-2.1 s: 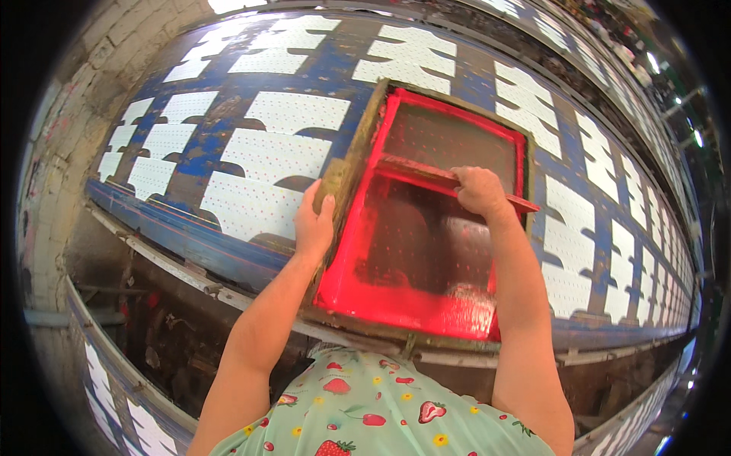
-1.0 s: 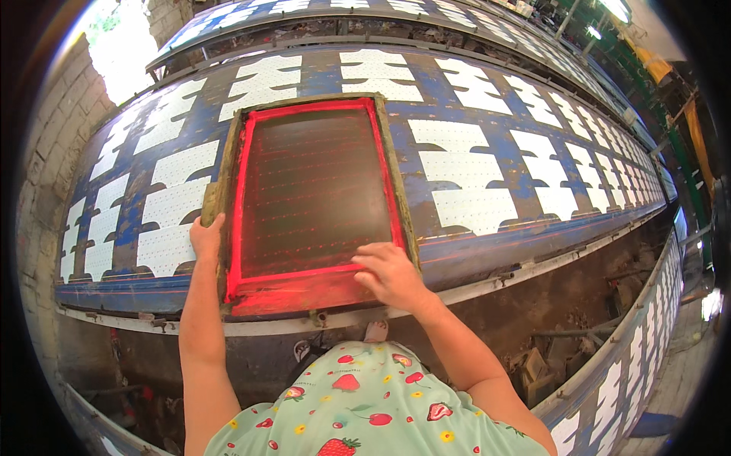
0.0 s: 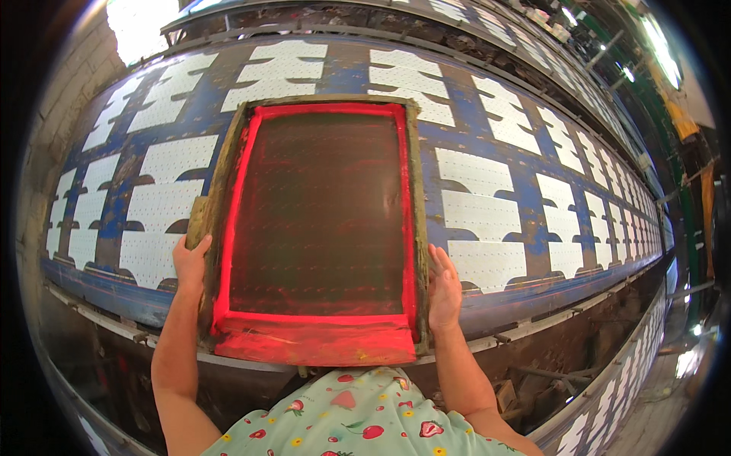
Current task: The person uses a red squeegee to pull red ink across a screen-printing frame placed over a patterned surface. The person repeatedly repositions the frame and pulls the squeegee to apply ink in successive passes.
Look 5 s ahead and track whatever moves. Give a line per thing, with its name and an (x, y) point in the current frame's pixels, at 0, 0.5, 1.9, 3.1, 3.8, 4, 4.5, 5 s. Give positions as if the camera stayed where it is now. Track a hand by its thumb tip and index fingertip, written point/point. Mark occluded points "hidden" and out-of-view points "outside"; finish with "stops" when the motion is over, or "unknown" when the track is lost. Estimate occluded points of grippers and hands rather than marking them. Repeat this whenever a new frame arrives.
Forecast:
wooden screen-printing frame: (322, 219) (387, 215) (472, 225) (485, 222) (476, 221) (471, 220) (473, 221) (480, 221)
red squeegee: (315, 344) (398, 337) (495, 322) (495, 278) (484, 149) (482, 137) (490, 157) (496, 260)
left hand: (208, 237)/(204, 234) (252, 228)/(247, 222) (396, 236)/(383, 233) (406, 231)/(386, 216) (402, 244)/(383, 229) (399, 247)/(380, 232) (397, 243)/(380, 230) (401, 230)/(383, 219)
right hand: (447, 270)/(436, 247) (485, 252)/(478, 229) (503, 338)/(501, 323) (498, 284)/(489, 271) (475, 151)/(465, 143) (474, 138)/(463, 132) (479, 158)/(470, 153) (496, 262)/(485, 254)

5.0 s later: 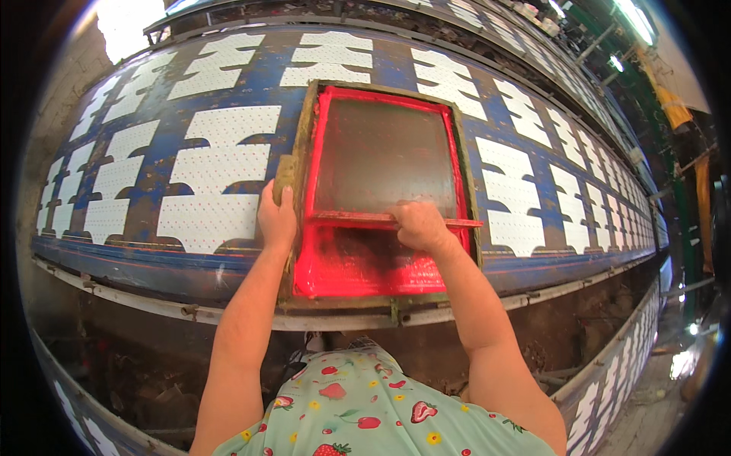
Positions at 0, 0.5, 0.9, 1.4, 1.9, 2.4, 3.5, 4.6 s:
wooden screen-printing frame: (383, 180) (386, 185) (376, 185) (390, 185) (400, 185) (465, 188) (490, 201) (510, 201)
red squeegee: (397, 221) (392, 288) (395, 291) (395, 292) (404, 293) (478, 279) (525, 280) (527, 266)
left hand: (287, 188)/(275, 180) (296, 190)/(275, 180) (282, 193)/(270, 189) (278, 197)/(269, 195) (275, 195)/(270, 192) (359, 190)/(349, 185) (438, 205)/(429, 201) (454, 200)/(438, 188)
right hand: (403, 226)/(390, 216) (376, 299)/(380, 276) (438, 267)/(444, 247) (460, 244)/(472, 221) (474, 239)/(481, 218) (520, 233)/(523, 215) (542, 275)/(548, 258) (528, 267)/(523, 257)

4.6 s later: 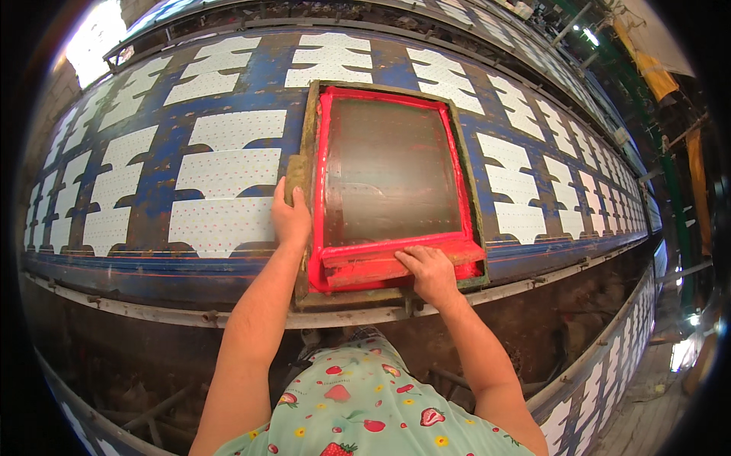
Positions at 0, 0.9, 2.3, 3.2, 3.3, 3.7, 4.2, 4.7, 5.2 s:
wooden screen-printing frame: (386, 180) (380, 180) (391, 186) (393, 189) (392, 188) (399, 184) (453, 182) (505, 191) (519, 194)
red squeegee: (403, 266) (390, 102) (409, 275) (398, 291) (400, 291) (407, 291) (467, 278) (518, 271) (532, 270)
left hand: (296, 188)/(283, 177) (287, 208)/(275, 197) (304, 189)/(284, 184) (284, 198)/(274, 196) (286, 199)/(277, 196) (284, 199)/(275, 196) (352, 188)/(341, 183) (441, 199)/(429, 192) (460, 202)/(449, 195)
right hand: (414, 266)/(401, 252) (397, 106)/(385, 99) (406, 283)/(399, 267) (464, 243)/(472, 220) (467, 244)/(473, 220) (477, 242)/(478, 223) (512, 234)/(511, 219) (542, 238)/(542, 225) (553, 241)/(555, 229)

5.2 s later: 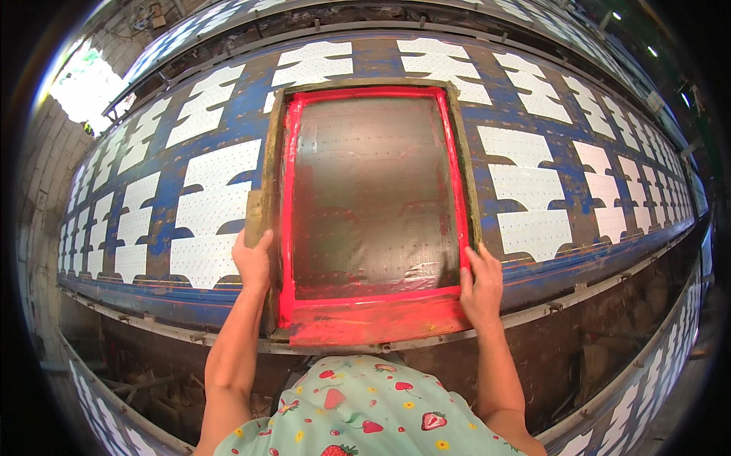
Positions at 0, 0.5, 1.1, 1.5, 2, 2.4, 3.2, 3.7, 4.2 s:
wooden screen-printing frame: (370, 205) (369, 206) (350, 208) (348, 213) (353, 207) (354, 205) (365, 211) (373, 205) (377, 204)
red squeegee: (379, 326) (381, 311) (388, 300) (376, 211) (375, 111) (369, 103) (379, 263) (381, 320) (382, 315)
left hand: (268, 232)/(261, 225) (283, 227)/(270, 220) (274, 219)/(273, 215) (272, 223)/(268, 217) (262, 231)/(263, 226) (259, 234)/(260, 229) (266, 217)/(265, 214) (279, 218)/(260, 211) (269, 224)/(261, 222)
right hand: (465, 274)/(466, 253) (403, 322)/(384, 308) (404, 310)/(383, 294) (400, 214)/(379, 202) (394, 116)/(374, 110) (387, 105)/(370, 98) (399, 266)/(378, 255) (374, 333)/(379, 307) (461, 252)/(471, 222)

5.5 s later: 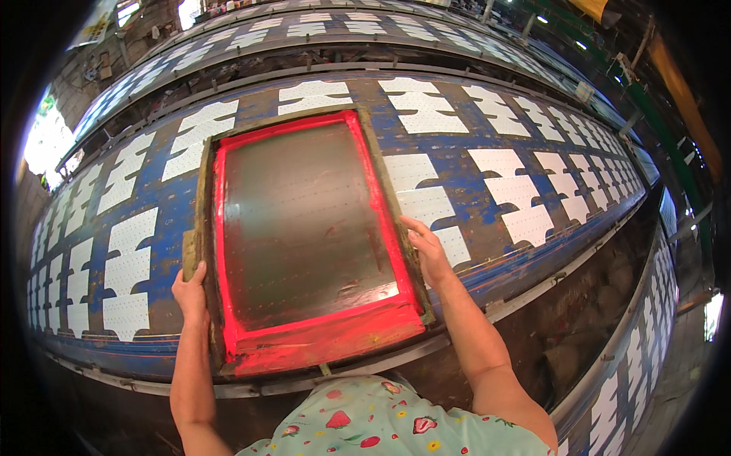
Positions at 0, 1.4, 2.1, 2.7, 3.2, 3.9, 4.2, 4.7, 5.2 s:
wooden screen-printing frame: (306, 234) (395, 227) (396, 226) (397, 222) (389, 222) (396, 226) (397, 224) (401, 222) (389, 229)
red squeegee: (331, 342) (438, 321) (436, 310) (410, 225) (383, 144) (391, 163) (411, 224) (438, 305) (438, 316)
left hand: (202, 263)/(200, 262) (312, 258)/(303, 257) (321, 246)/(303, 240) (306, 258)/(298, 248) (300, 268)/(294, 261) (299, 264)/(294, 256) (301, 256)/(293, 248) (320, 246)/(297, 242) (302, 255)/(290, 255)
right hand: (409, 234)/(400, 220) (468, 306)/(461, 289) (457, 308)/(439, 302) (421, 229)/(406, 221) (390, 146)/(377, 142) (396, 163)/(386, 162) (421, 224)/(408, 221) (440, 312)/(430, 300) (487, 270)/(489, 255)

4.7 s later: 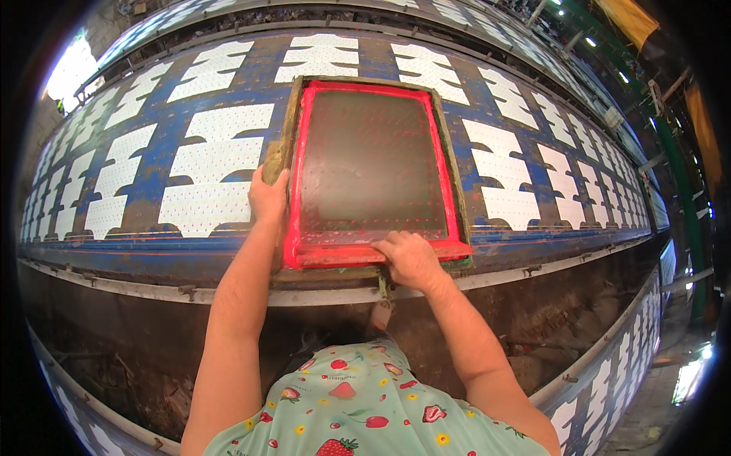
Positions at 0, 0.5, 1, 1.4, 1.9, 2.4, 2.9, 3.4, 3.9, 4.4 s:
wooden screen-printing frame: (370, 165) (363, 177) (373, 172) (381, 169) (444, 165) (497, 178) (493, 178) (500, 178) stops
red squeegee: (386, 253) (383, 265) (383, 272) (386, 269) (460, 257) (511, 260) (516, 257) (521, 246) (522, 245) (505, 172)
left hand: (284, 171)/(266, 165) (268, 178)/(258, 178) (268, 184)/(261, 183) (269, 181)/(264, 180) (343, 167)/(332, 166) (435, 183)/(425, 179) (444, 185)/(433, 181) (451, 184)/(434, 180) (455, 179)/(435, 174) (441, 183)/(433, 177)
right hand: (386, 261)/(378, 246) (450, 234)/(455, 218) (454, 238)/(460, 218) (462, 236)/(463, 221) (508, 228)/(507, 215) (541, 237)/(540, 226) (544, 245)/(546, 231) (531, 252)/(522, 242) (532, 250)/(521, 240) (511, 176)/(503, 167)

